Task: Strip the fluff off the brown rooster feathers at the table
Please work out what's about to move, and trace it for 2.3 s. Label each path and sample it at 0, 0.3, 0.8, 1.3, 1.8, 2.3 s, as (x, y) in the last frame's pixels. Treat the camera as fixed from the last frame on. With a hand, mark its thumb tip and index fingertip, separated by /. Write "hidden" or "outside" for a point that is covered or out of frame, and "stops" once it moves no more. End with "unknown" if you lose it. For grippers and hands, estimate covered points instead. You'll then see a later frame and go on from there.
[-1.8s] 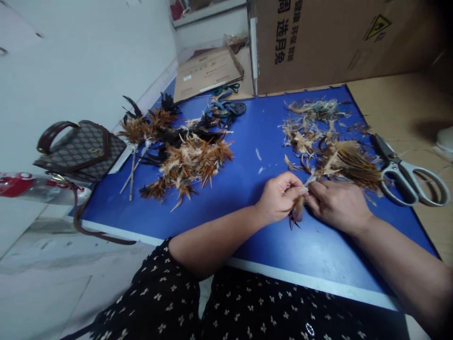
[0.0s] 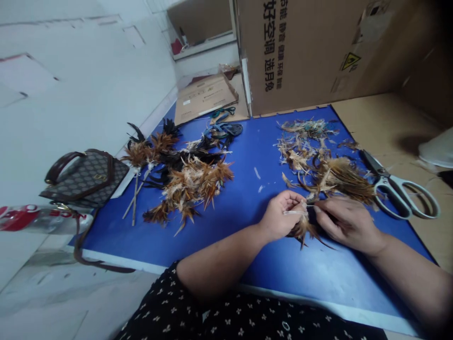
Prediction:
right hand: (316, 211)/(314, 214) (310, 220)/(309, 194) (312, 216)/(304, 202) (320, 204)/(312, 195) (303, 223)/(303, 185) (310, 210)/(306, 204)

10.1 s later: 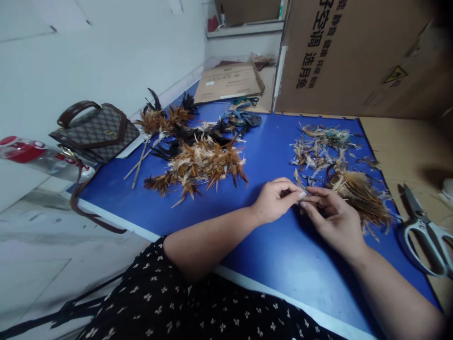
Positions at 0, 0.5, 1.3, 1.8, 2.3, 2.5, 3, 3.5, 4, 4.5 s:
tuft of long brown rooster feathers: (306, 198) (278, 184) (300, 196) (291, 193) (302, 199) (307, 200) (303, 201) (297, 197) (301, 197) (306, 201)
left hand: (308, 192)/(301, 195) (277, 161)/(274, 170) (302, 185)/(298, 185) (292, 179)/(282, 172) (303, 193)/(297, 183) (306, 202)/(311, 195) (307, 199)/(302, 194) (301, 185)/(293, 186) (308, 192)/(297, 190) (312, 199)/(301, 194)
right hand: (302, 203)/(306, 190) (326, 189)/(331, 183) (308, 199)/(306, 201) (309, 199)/(306, 206) (310, 197)/(307, 208) (308, 201)/(306, 209) (306, 202)/(304, 208) (302, 205)/(300, 211) (297, 207)/(293, 212) (311, 199)/(306, 198)

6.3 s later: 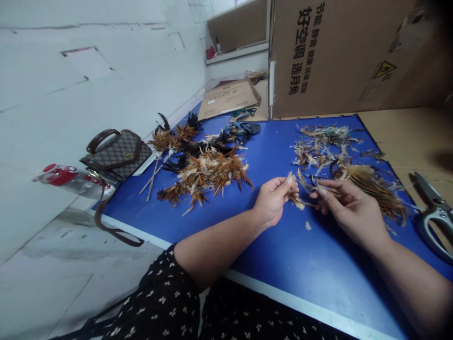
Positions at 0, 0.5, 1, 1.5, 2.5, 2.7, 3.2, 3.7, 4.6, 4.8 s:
tuft of long brown rooster feathers: (294, 191) (295, 193) (304, 198) (302, 194) (303, 193) (305, 194) (307, 197) (306, 197) (310, 202) (303, 199)
left hand: (296, 175)/(293, 184) (297, 175)/(292, 186) (310, 186)/(302, 195) (308, 184)/(297, 192) (310, 186)/(299, 193) (310, 187)/(301, 194) (315, 193)/(304, 198) (316, 193)/(304, 201) (321, 200)/(310, 205) (311, 188)/(304, 196)
right hand: (317, 188)/(317, 184) (327, 184)/(327, 185) (310, 196)/(309, 196) (321, 192)/(318, 184) (319, 191)/(318, 191) (315, 194)/(313, 191) (314, 195)/(313, 196) (314, 196)/(308, 187) (326, 189)/(323, 192) (334, 185)/(335, 182)

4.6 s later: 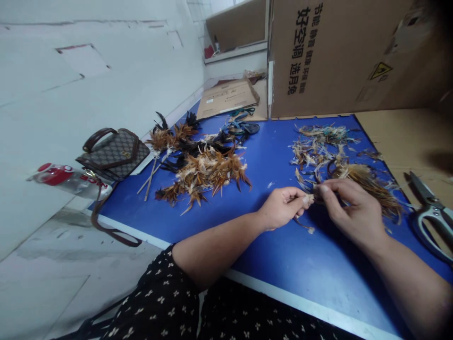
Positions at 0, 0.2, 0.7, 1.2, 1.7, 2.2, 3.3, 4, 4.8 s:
tuft of long brown rooster feathers: (308, 201) (301, 198) (298, 193) (301, 197) (302, 196) (303, 197) (305, 199) (304, 199) (308, 207)
left hand: (319, 199)/(308, 204) (309, 188)/(302, 195) (301, 181)/(296, 190) (304, 183)/(302, 189) (302, 180)/(301, 184) (301, 180)/(298, 188) (309, 189)/(304, 193) (308, 187)/(298, 194) (317, 199)/(309, 204)
right hand: (323, 188)/(320, 191) (331, 184)/(332, 181) (329, 185)/(325, 178) (315, 192)/(317, 190) (320, 192)/(321, 192) (336, 189)/(330, 182) (306, 198)/(309, 203) (327, 188)/(323, 182) (314, 198)/(310, 197)

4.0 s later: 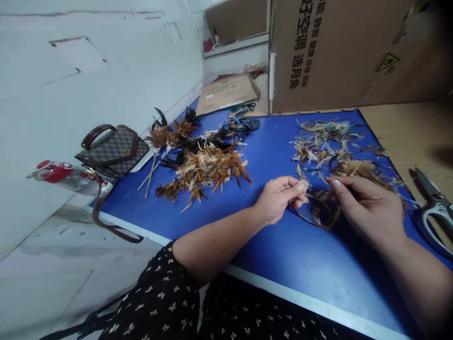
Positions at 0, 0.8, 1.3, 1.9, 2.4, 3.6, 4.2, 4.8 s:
tuft of long brown rooster feathers: (306, 195) (310, 204) (303, 196) (308, 195) (300, 191) (307, 193) (298, 188) (301, 189)
left hand: (311, 184)/(300, 191) (320, 196)/(311, 201) (307, 181)/(304, 188) (313, 186)/(313, 191) (303, 174)/(304, 181) (311, 188)/(308, 188) (302, 175)/(298, 183) (307, 181)/(306, 188)
right hand: (330, 185)/(326, 178) (316, 195)/(312, 194) (319, 194)/(320, 193) (318, 194)/(317, 199) (329, 182)/(334, 183) (312, 192)/(311, 193) (335, 189)/(327, 182) (332, 188)/(332, 182)

